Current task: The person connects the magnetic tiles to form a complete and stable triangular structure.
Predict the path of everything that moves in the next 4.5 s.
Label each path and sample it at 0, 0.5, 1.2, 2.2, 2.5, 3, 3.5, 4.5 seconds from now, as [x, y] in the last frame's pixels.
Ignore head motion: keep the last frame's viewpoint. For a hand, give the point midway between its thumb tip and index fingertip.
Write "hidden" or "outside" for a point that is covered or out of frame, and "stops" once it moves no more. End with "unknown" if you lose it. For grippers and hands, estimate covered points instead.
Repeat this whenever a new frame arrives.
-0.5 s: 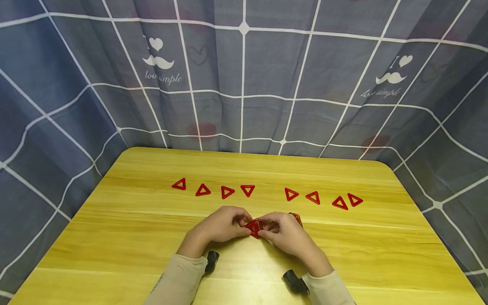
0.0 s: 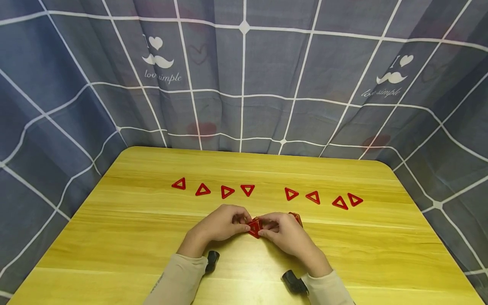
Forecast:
partly built red magnetic tile pyramid: [255, 228] [258, 226] [269, 224] [280, 223] stops
red triangular magnetic tile: [227, 191] [227, 191] [227, 192] [248, 225] [250, 229] stops
left hand: [249, 229] [249, 229] [223, 193] [245, 226] [247, 231] stops
right hand: [255, 228] [257, 229] [270, 225] [281, 225] [281, 225] [305, 210] [312, 201] [310, 199]

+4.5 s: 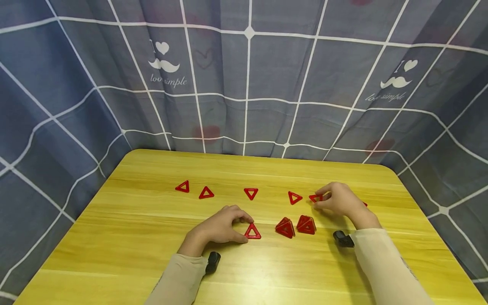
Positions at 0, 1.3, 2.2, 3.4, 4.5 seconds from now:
red triangular magnetic tile: [316, 198] [269, 218] [257, 228] stops
red triangular magnetic tile: [206, 193] [206, 193] [206, 193] [206, 192] [238, 215]
left hand: [249, 235] [250, 233] [248, 234] [209, 192] [239, 219]
right hand: [314, 203] [267, 224] [254, 233] stops

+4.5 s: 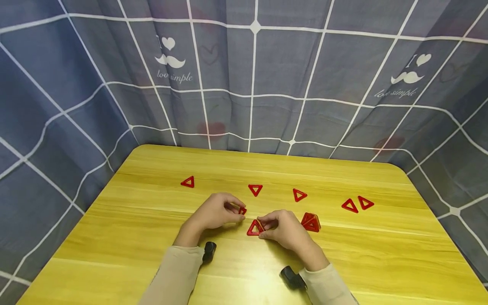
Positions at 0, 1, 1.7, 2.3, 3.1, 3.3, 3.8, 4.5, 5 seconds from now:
red triangular magnetic tile: [242, 211] [252, 225] [250, 226] hidden hidden hidden hidden hidden hidden
red triangular magnetic tile: [299, 195] [299, 195] [299, 195] [299, 195] [298, 194] [296, 193] [294, 191] [266, 212] [260, 225]
left hand: [243, 215] [253, 230] [252, 230] [257, 230] [257, 231] [257, 231] [257, 231] [254, 229] [253, 230]
right hand: [256, 231] [254, 233] [262, 222] [299, 195] [295, 198] [295, 198] [291, 195] [263, 218] [257, 229]

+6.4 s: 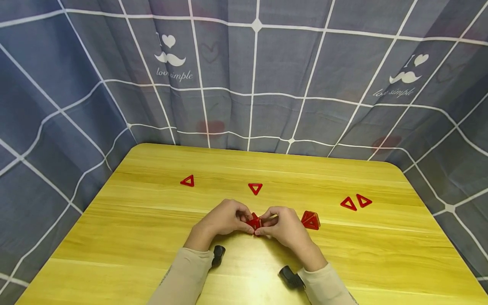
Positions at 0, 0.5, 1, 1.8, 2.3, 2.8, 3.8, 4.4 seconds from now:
red triangular magnetic tile: [255, 223] [255, 224] [255, 225] [264, 223] [275, 220] stops
red triangular magnetic tile: [188, 181] [188, 181] [188, 181] [188, 181] [188, 181] [188, 181] [189, 179] [200, 183]
left hand: [251, 230] [250, 232] [251, 230] [256, 227] [253, 224] [225, 198] [190, 179] [203, 185]
right hand: [256, 230] [255, 231] [254, 229] [262, 225] [274, 220] [275, 217] [291, 209] [301, 207]

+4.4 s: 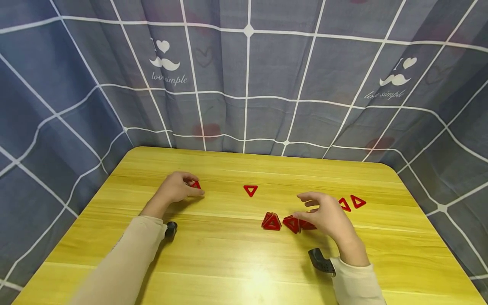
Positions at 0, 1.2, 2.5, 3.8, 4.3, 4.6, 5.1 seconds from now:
red triangular magnetic tile: [195, 185] [241, 218] stops
red triangular magnetic tile: [251, 191] [251, 191] [249, 189] [248, 192] [248, 209] [246, 214] [245, 213]
left hand: [198, 187] [245, 223] [237, 222] stops
right hand: [294, 208] [296, 210] [247, 192] [246, 198] [246, 214] stops

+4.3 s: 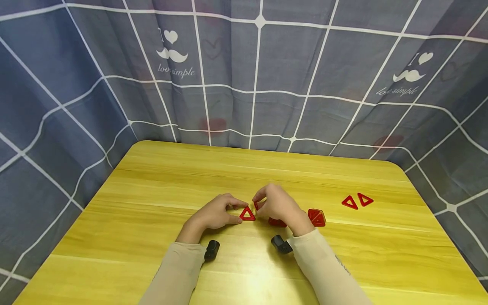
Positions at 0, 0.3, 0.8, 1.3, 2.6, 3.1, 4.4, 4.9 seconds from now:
red triangular magnetic tile: [255, 206] [253, 210] [252, 210] [249, 208] [243, 207] stops
red triangular magnetic tile: [349, 202] [349, 202] [349, 202] [349, 202] [349, 202] [349, 202] [350, 200] [315, 196]
right hand: [253, 211] [251, 216] [251, 212] [252, 211] [306, 193] [349, 200] [347, 207] [313, 201]

